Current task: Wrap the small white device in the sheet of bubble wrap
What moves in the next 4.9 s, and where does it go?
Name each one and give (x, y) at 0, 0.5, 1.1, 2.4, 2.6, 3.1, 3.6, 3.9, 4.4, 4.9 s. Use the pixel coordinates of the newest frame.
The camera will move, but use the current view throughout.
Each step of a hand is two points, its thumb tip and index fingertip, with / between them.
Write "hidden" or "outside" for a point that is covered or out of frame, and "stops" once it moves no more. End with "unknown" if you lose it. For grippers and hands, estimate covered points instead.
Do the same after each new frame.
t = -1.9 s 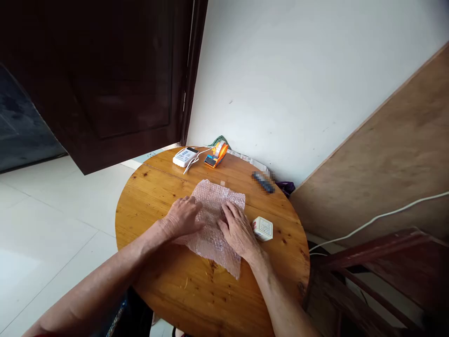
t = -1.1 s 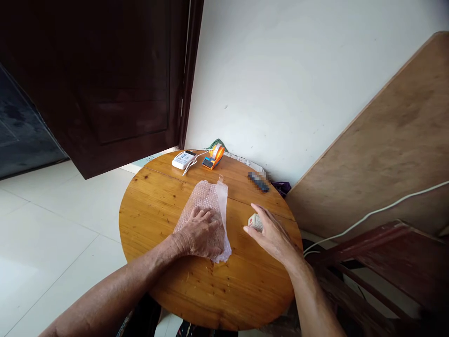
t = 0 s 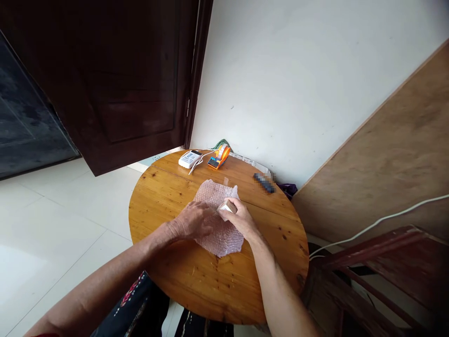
pink bubble wrap sheet: (218, 220) (218, 223) (216, 219) (224, 206) (223, 204) (222, 207) (221, 208) (220, 204) (219, 203) (210, 203)
small white square device: (226, 208) (223, 213) (218, 214) (222, 214) (220, 213) (220, 217) (219, 217) hidden hidden hidden
left hand: (210, 232)/(217, 216) (206, 237)/(208, 205) (203, 231)/(206, 208) (216, 208)/(210, 206) (214, 214)/(209, 209) (219, 215)/(215, 212) (219, 212)/(210, 211) (217, 211)/(210, 210) (214, 209)/(204, 211) (197, 210)/(188, 209)
right hand: (220, 211)/(222, 203) (221, 219)/(221, 208) (221, 224)/(223, 201) (232, 213)/(230, 214) (229, 213)/(228, 214) (228, 214)/(231, 219) (235, 210)/(234, 212) (227, 214)/(221, 216) (219, 218)/(216, 215) (215, 218)/(211, 211)

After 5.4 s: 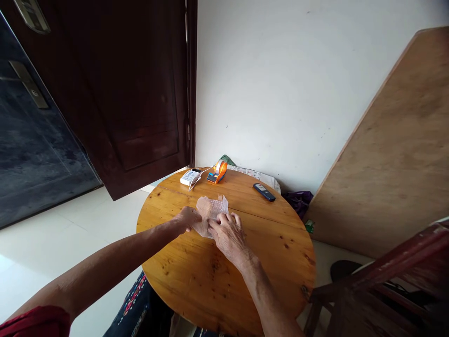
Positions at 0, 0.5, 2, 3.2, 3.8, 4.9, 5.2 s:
pink bubble wrap sheet: (212, 213) (213, 213) (224, 220) (216, 212) (219, 216) (220, 216) (223, 218)
left hand: (202, 221)/(198, 220) (206, 223)/(200, 222) (215, 229)/(219, 230) (216, 233)/(217, 222) (217, 230)/(216, 226) (218, 232)/(224, 222) (218, 233)/(224, 222)
right hand: (211, 227)/(209, 226) (210, 226)/(209, 226) (235, 221)/(240, 211) (220, 219)/(224, 212) (227, 220)/(230, 209) (231, 204)/(234, 197) (225, 203)/(232, 194)

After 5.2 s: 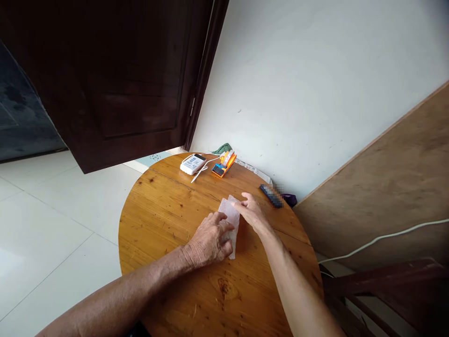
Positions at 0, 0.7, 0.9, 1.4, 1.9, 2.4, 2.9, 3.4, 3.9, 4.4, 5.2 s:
pink bubble wrap sheet: (229, 221) (230, 215) (232, 220) (229, 243) (229, 242) (220, 237) (219, 234) (220, 236) (219, 236) stops
left hand: (228, 243)/(234, 229) (228, 240)/(232, 238) (225, 239)/(225, 228) (221, 250)/(231, 232) (228, 243)/(226, 234) (225, 236)/(222, 220) (226, 229)/(217, 208) (227, 234)/(221, 205) (227, 230)/(220, 205) (223, 224)/(217, 203) (220, 221)/(217, 205)
right hand: (233, 203)/(239, 193) (232, 203)/(232, 195) (235, 215)/(236, 197) (232, 252)/(233, 228) (234, 240)/(230, 216) (227, 221)/(225, 209) (225, 234)/(229, 208) (225, 215)/(226, 205) (226, 217)/(227, 206) (226, 219)/(223, 208) (228, 226)/(218, 226)

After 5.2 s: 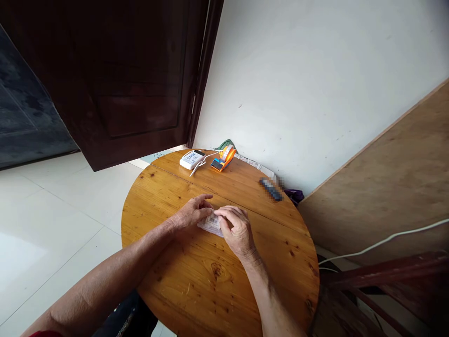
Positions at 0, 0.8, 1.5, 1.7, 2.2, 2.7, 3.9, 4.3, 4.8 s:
left hand: (215, 211)/(214, 197) (215, 214)/(215, 197) (212, 213)/(214, 200) (212, 213)/(214, 199) (206, 205)/(209, 197) (207, 208)/(210, 200) (210, 215)/(213, 199) (211, 215)/(214, 199) (211, 212)/(215, 203)
right hand: (222, 215)/(213, 215) (226, 219)/(212, 214) (225, 219)/(213, 217) (225, 220)/(214, 219) (233, 217)/(222, 215) (222, 218)/(222, 204) (219, 198)/(220, 192) (220, 201)/(220, 193) (221, 216)/(211, 207)

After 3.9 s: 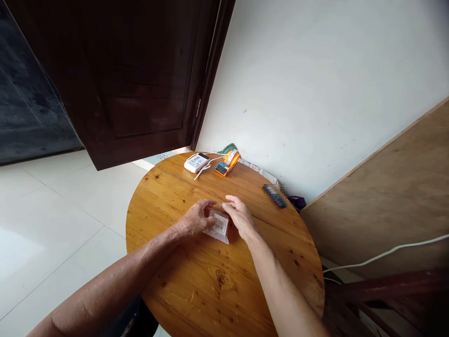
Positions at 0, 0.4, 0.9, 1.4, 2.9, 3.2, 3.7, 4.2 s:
right hand: (224, 203)/(224, 197) (225, 207)/(225, 198) (226, 222)/(216, 212) (230, 222)/(221, 210) (226, 213)/(224, 207) (225, 220)/(218, 214) (228, 222)/(217, 215) (225, 223)/(214, 213)

